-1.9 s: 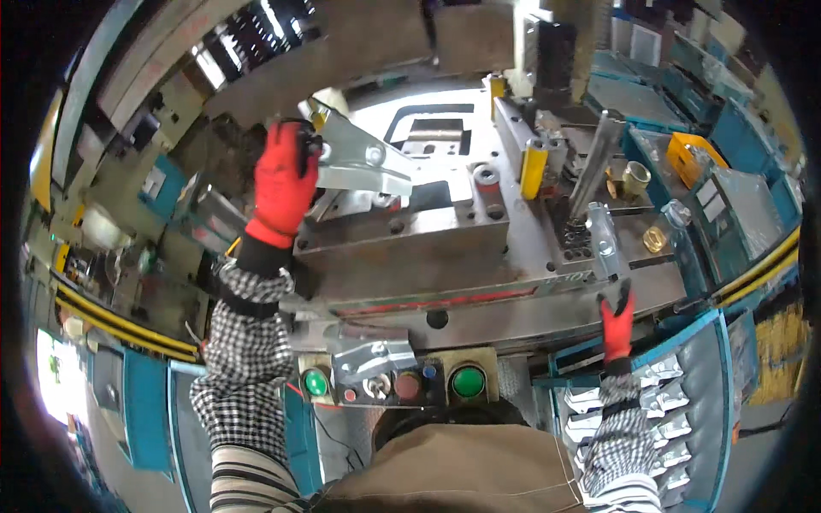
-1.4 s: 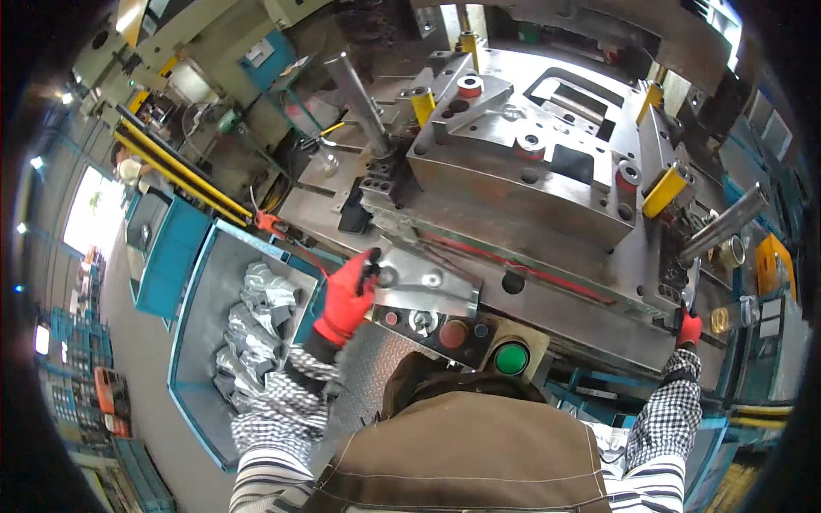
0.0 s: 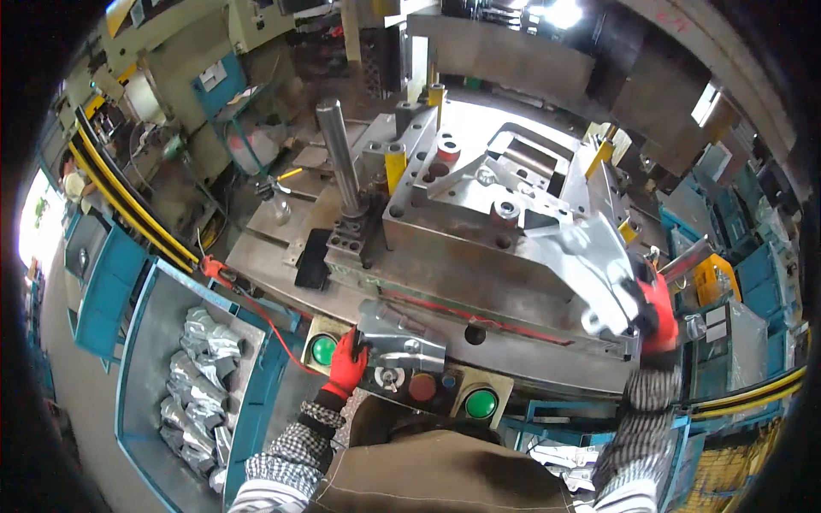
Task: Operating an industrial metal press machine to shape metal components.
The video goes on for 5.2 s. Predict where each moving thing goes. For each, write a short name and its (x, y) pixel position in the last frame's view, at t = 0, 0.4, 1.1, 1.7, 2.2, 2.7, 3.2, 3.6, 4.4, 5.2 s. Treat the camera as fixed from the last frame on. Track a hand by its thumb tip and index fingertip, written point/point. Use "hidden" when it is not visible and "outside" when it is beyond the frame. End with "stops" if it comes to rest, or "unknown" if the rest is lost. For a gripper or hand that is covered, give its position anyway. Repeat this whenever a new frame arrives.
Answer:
stamped silver metal bracket: (588, 267) (525, 188) (499, 187) (509, 191) (509, 191) (509, 191) (509, 191) (509, 191) (522, 173) (424, 343)
left hand: (363, 349)/(352, 326) (314, 375)/(295, 355) (317, 336)/(307, 316) (307, 339)/(287, 321) (316, 356)/(309, 339) (322, 353)/(310, 336) (318, 356)/(309, 338) (319, 292)/(317, 285) (474, 143)/(479, 117) (371, 351)/(366, 329)
right hand: (626, 281)/(621, 266) (563, 187)/(554, 187) (533, 187)/(538, 171) (575, 325)/(582, 299) (475, 410)/(494, 389) (477, 408)/(497, 389) (476, 409)/(498, 389) (477, 404)/(495, 384) (595, 396)/(603, 391) (633, 334)/(639, 337)

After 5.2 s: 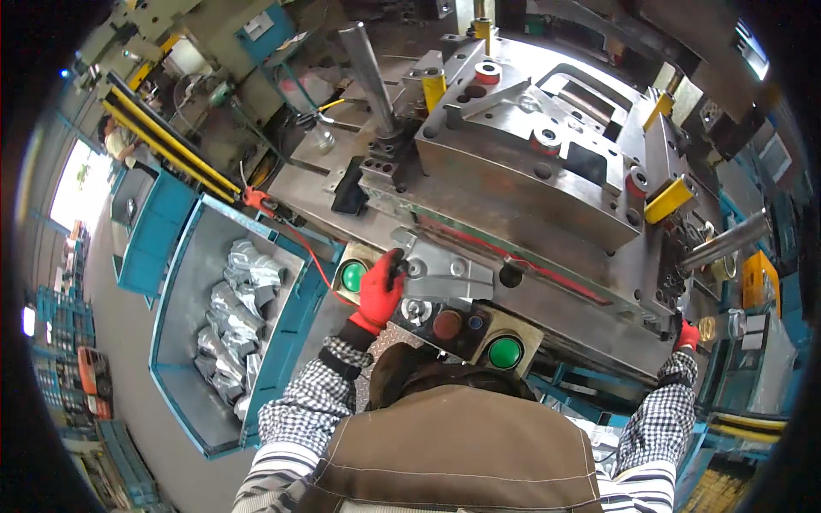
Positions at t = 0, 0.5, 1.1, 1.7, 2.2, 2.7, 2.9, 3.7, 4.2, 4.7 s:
stamped silver metal bracket: (443, 272) (428, 276) (430, 269) (426, 276) stops
stamped silver metal bracket: (682, 305) (684, 344) (623, 182) (564, 126) (540, 110) stops
left hand: (393, 279)/(389, 255) (387, 290)/(362, 258) (389, 278)/(380, 247) (347, 290)/(333, 268) (353, 280)/(332, 255) (354, 284)/(343, 260) (357, 282)/(346, 257) (357, 281)/(345, 258) (401, 134)/(396, 113) (508, 80)/(502, 56)
right hand: (677, 311)/(682, 317) (677, 394)/(683, 381) (674, 223)/(668, 208) (598, 137)/(594, 135) (544, 349)/(558, 326) (505, 353)/(525, 328) (508, 355)/(527, 331) (509, 353)/(524, 332) (522, 348)/(534, 338) (582, 388)/(589, 384)

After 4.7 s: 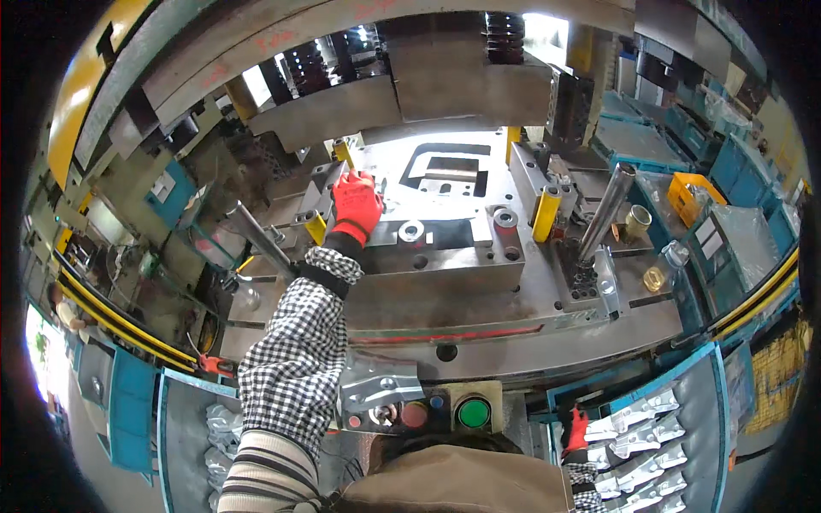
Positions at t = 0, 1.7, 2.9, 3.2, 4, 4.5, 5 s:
stamped silver metal bracket: (410, 205) (385, 375) (381, 379) (382, 380) (383, 377) (379, 377) (375, 379)
stamped silver metal bracket: (607, 280) (615, 287) (621, 295) (621, 281) (616, 286) (609, 277) (614, 271)
left hand: (374, 192)/(362, 174) (349, 397)/(333, 378) (342, 398)/(331, 379) stops
right hand: (566, 401)/(572, 393) (616, 309)/(615, 313) (627, 294)/(631, 287) (629, 279)/(635, 276) (606, 312)/(632, 288) (602, 307)/(627, 283) (613, 291)/(623, 277)

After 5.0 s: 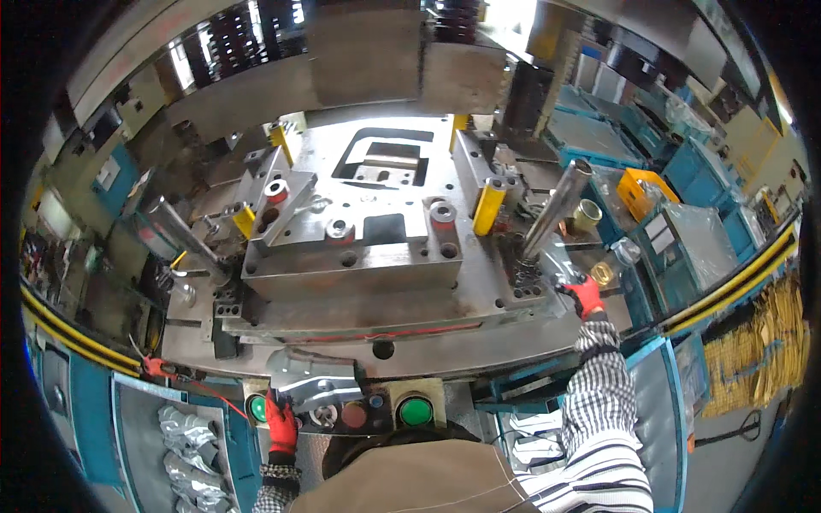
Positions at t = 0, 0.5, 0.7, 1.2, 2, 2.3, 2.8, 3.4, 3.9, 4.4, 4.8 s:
stamped silver metal bracket: (562, 267) (553, 380) (449, 306) (355, 197) (325, 207) (325, 207) (325, 207) (325, 207) (325, 207) (336, 201) (340, 191)
left hand: (286, 403)/(272, 385) (289, 403)/(273, 379) (293, 401)/(273, 378) (278, 432)/(256, 417) (270, 405)/(240, 393) (275, 407)/(251, 388) (270, 413)/(248, 397) (271, 409)/(248, 390) (248, 393)/(243, 383) (307, 198)/(294, 174) (288, 169)/(285, 145)
right hand: (560, 286)/(571, 272) (582, 387)/(583, 350) (504, 313)/(491, 272) (416, 180)/(404, 178) (442, 369)/(436, 352) (440, 416)/(458, 385) (415, 419)/(439, 384) (419, 417)/(441, 384) (415, 416)/(427, 381) (465, 405)/(480, 390) (570, 354)/(572, 349)

